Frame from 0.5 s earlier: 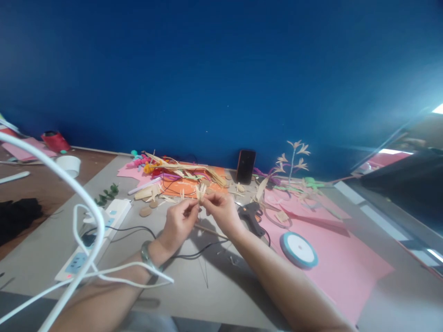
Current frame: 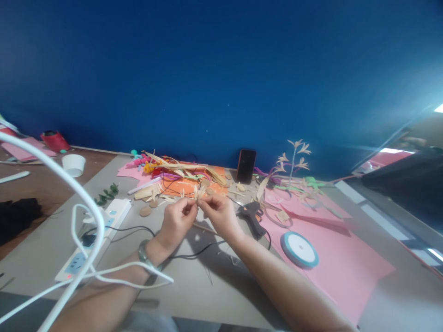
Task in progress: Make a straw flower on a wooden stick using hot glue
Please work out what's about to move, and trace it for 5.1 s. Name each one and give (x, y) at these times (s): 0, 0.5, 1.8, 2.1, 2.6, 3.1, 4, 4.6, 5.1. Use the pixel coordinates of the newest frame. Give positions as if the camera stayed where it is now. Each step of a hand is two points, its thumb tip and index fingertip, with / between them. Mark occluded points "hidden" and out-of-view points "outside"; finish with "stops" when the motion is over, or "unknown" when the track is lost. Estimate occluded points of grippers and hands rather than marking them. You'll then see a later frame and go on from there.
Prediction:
right hand: (198, 201)/(200, 208) (198, 204)/(199, 211) (199, 198)/(198, 203) (199, 199)/(200, 205) (202, 196)/(205, 204) (203, 197)/(206, 203) stops

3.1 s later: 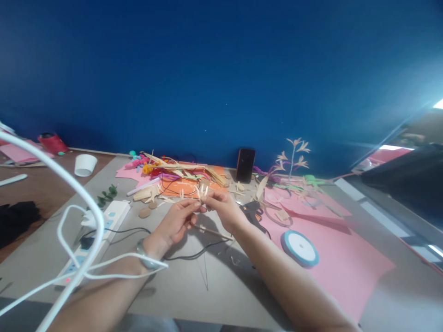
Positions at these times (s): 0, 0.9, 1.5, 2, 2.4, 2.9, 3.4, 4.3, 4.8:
black hot glue gun: (252, 212) (252, 212) (252, 212) (252, 212) (252, 212) (252, 212) (250, 215) (242, 202) (229, 201)
right hand: (201, 198)/(205, 203) (202, 197)/(206, 204) (204, 198)/(206, 203) (204, 199)/(208, 205) (203, 199)/(207, 206) (209, 199)/(206, 200) (251, 218)/(253, 214) (242, 212)/(248, 224) (229, 211)/(237, 222)

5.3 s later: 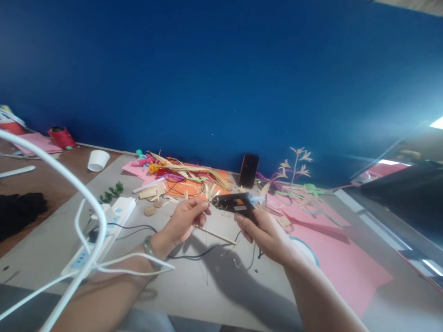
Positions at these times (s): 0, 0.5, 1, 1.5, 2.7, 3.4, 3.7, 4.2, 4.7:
black hot glue gun: (236, 204) (236, 204) (236, 204) (236, 205) (248, 211) (239, 228) hidden hidden hidden
left hand: (207, 203)/(206, 211) (207, 203)/(206, 211) (207, 203)/(207, 212) (207, 203)/(207, 212) (207, 203)/(206, 209) (211, 208)/(211, 214) (211, 208)/(211, 214) (212, 209)/(212, 216) (211, 208)/(211, 218)
right hand: (236, 214)/(246, 229) (236, 214)/(246, 230) (237, 214)/(248, 230) (237, 215)/(247, 229) (251, 220)/(249, 213) (235, 222)/(230, 218) (216, 205)/(216, 212) (215, 208)/(217, 212) (214, 207)/(215, 213)

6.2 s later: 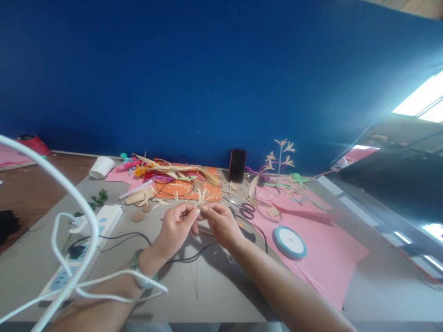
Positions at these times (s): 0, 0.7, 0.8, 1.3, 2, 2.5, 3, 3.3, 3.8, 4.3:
straw flower on thin stem: (200, 204) (200, 205) (200, 205) (201, 205) (194, 200) (204, 194) (208, 193) (222, 182) (201, 192) (198, 194)
left hand: (199, 209)/(199, 217) (199, 209)/(199, 216) (200, 210)/(200, 216) (201, 212)/(201, 217) (196, 204)/(195, 207) (196, 203)/(191, 205) (187, 197)/(188, 202) (179, 201)/(181, 202) (181, 205)/(182, 207) (188, 200)/(191, 207)
right hand: (203, 207)/(201, 212) (204, 206)/(205, 212) (204, 206)/(205, 212) (204, 206)/(204, 214) (190, 221)/(195, 225) (201, 211)/(203, 218) (208, 206)/(210, 211) (218, 197)/(219, 203) (207, 210)/(208, 214) (204, 211)/(206, 217)

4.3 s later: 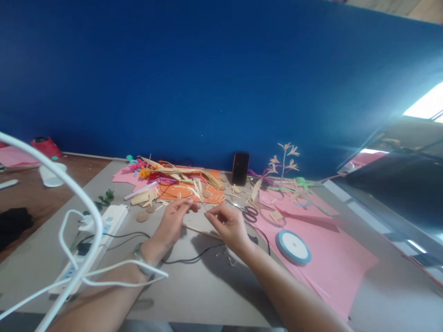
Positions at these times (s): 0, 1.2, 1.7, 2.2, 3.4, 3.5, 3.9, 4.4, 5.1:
straw flower on thin stem: (201, 196) (196, 201) (211, 225) (210, 223) (199, 202) (199, 203) (202, 205) (204, 208) (205, 209)
left hand: (191, 202)/(194, 209) (198, 206)/(197, 209) (212, 234)/(209, 234) (209, 230)/(208, 231) (199, 208)/(198, 212) (200, 210)/(199, 212) (203, 210)/(203, 215) (204, 212)/(203, 218) (207, 215)/(200, 217)
right hand: (207, 213)/(208, 219) (201, 217)/(201, 222) (186, 206)/(183, 207) (170, 203)/(171, 203) (218, 204)/(214, 203) (218, 205)/(213, 203) (217, 204)/(214, 199) (207, 205)/(209, 212) (211, 206)/(213, 215)

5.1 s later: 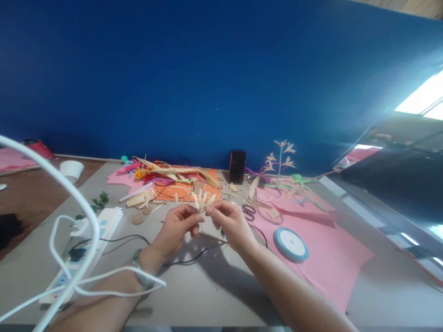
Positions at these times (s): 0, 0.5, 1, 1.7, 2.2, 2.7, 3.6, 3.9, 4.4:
straw flower on thin stem: (201, 209) (202, 210) (203, 211) (202, 210) (202, 210) (202, 212) (193, 206) stops
left hand: (204, 216)/(197, 218) (204, 218)/(197, 220) (205, 220)/(197, 218) (206, 220)/(199, 220) (206, 220)/(199, 221) (206, 219)/(199, 221) (197, 210)/(189, 210) (196, 211)/(188, 212) (195, 217)/(188, 217)
right hand: (207, 207)/(210, 215) (206, 209)/(209, 218) (206, 210)/(209, 219) (205, 211)/(208, 220) (206, 211)/(209, 220) (205, 212)/(208, 219) (195, 227)/(199, 229) (194, 227)/(199, 231) (200, 235)/(200, 236)

